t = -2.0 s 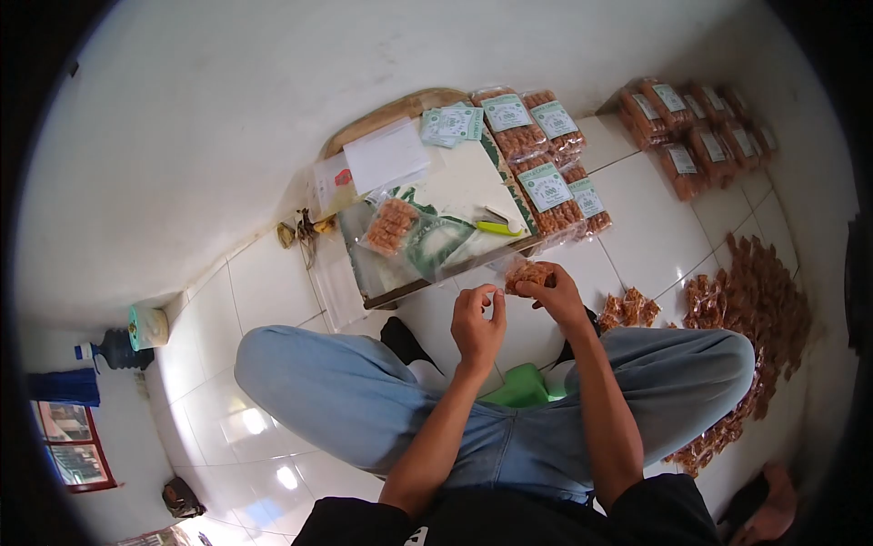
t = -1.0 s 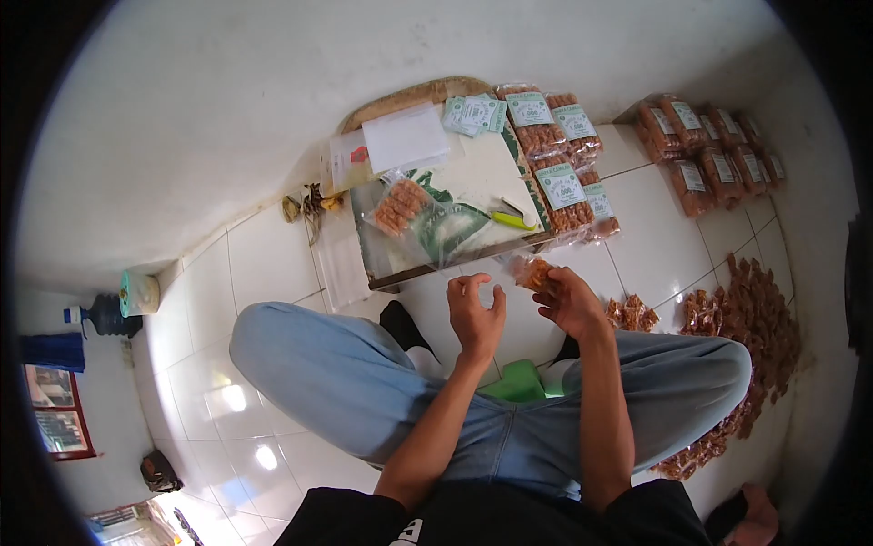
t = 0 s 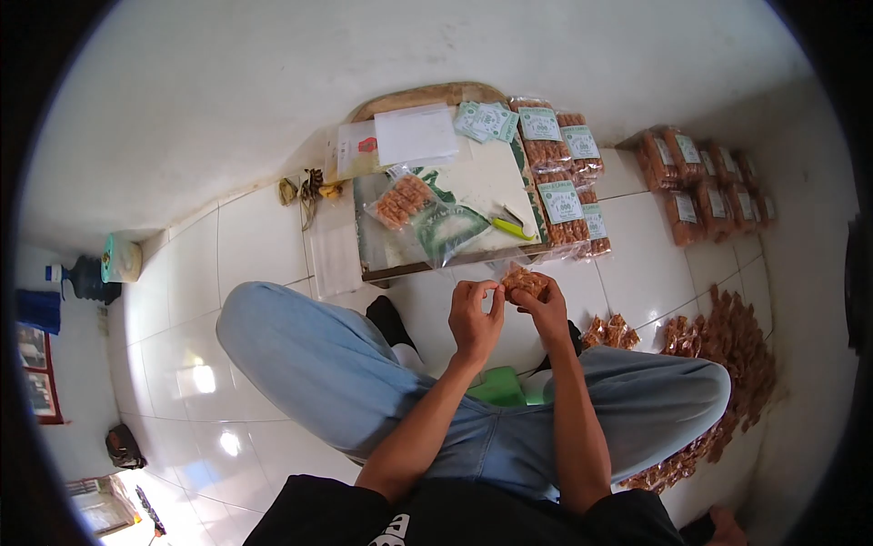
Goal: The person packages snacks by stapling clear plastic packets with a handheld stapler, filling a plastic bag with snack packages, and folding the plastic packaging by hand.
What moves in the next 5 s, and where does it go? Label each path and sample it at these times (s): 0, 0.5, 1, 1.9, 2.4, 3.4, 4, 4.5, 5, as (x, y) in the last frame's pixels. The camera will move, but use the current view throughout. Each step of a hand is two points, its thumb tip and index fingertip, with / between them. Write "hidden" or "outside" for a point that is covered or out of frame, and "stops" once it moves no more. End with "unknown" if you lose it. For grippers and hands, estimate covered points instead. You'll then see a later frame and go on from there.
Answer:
handful of small brown snack packets: (524, 281) (511, 276) (490, 260) (447, 239) (434, 243) (427, 246) (423, 246) (432, 242) (423, 243)
left hand: (500, 289)/(494, 288) (501, 290)/(496, 287) (498, 290)/(494, 286) (497, 285)/(493, 275) (402, 193)/(389, 181) (410, 208)/(394, 192) (415, 212)/(394, 196) (436, 221)/(416, 190) (413, 207)/(401, 187)
right hand: (516, 291)/(527, 274) (523, 265)/(511, 268) (501, 252)/(483, 251) (448, 262)/(464, 223) (443, 268)/(437, 237) (439, 271)/(433, 219) (423, 265)/(420, 230) (426, 262)/(438, 222) (453, 257)/(440, 227)

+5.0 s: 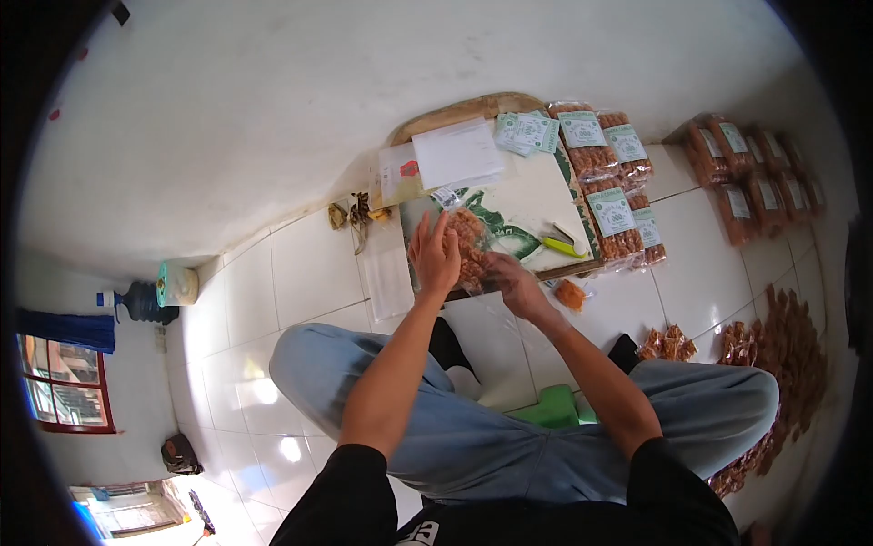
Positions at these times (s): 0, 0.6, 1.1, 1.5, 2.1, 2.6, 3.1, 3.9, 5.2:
handful of small brown snack packets: hidden hidden hidden hidden hidden hidden (655, 341) (661, 340) (638, 322)
left hand: (459, 233)/(445, 213) (478, 238)/(445, 212) (482, 236)/(441, 214) (464, 241)/(430, 223) (484, 243)/(438, 221) stops
right hand: (504, 281)/(488, 252) (503, 269)/(485, 252) (495, 273)/(487, 255) (506, 274)/(485, 252) (497, 282)/(486, 254) (599, 332)/(580, 325) (662, 342)/(664, 323) (653, 346)/(655, 329) (631, 335)/(629, 316)

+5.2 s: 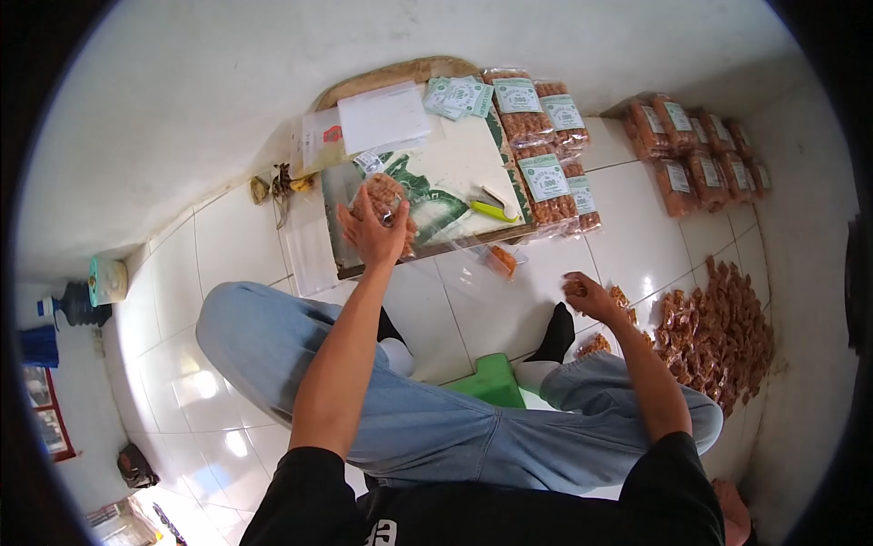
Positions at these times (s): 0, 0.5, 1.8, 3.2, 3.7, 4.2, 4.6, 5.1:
handful of small brown snack packets: (574, 288) (521, 290) (490, 268) (428, 228) (427, 225) (441, 218) (433, 216) (423, 209)
right hand: (568, 301)/(564, 282) (520, 309)/(509, 266) (504, 258)/(485, 264) (449, 230)/(448, 224) (438, 241)/(452, 212) (447, 231)/(455, 207) (444, 230)/(451, 226) (434, 228)/(433, 218)

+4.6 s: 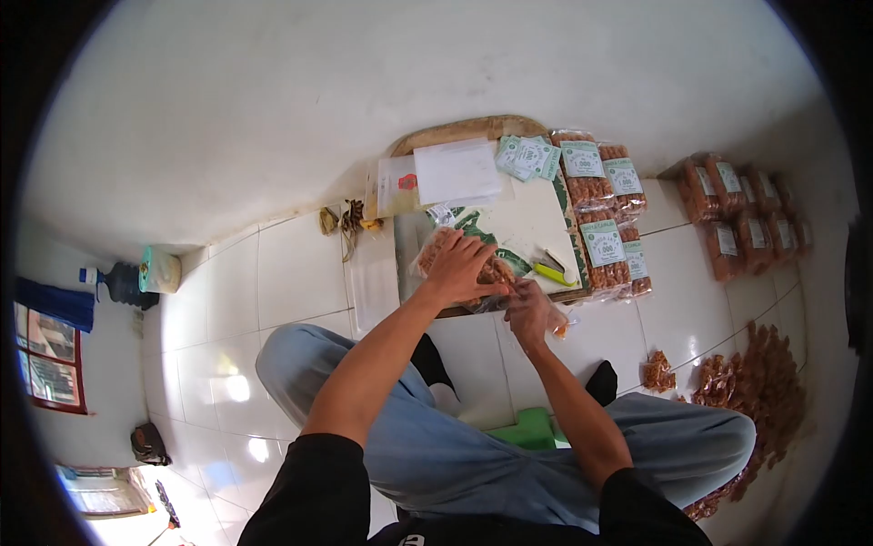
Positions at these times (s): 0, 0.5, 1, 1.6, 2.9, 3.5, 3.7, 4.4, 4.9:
handful of small brown snack packets: (498, 274) (489, 267) (481, 265) (482, 269) (475, 271) (476, 275) (476, 274) hidden hidden
left hand: (506, 291)/(493, 242) (504, 287)/(487, 230) (496, 291)/(474, 226) (498, 295)/(484, 235) (482, 306)/(477, 235) (480, 312)/(483, 238) (477, 311)/(479, 234) (462, 312)/(472, 235) (466, 314)/(470, 235)
right hand: (507, 288)/(513, 285) (498, 286)/(497, 276) (483, 285)/(479, 274) (478, 279)/(478, 270) (495, 277)/(501, 251) (494, 258)/(495, 264) (506, 278)/(496, 266) (497, 282)/(488, 272) (490, 296)/(493, 287)

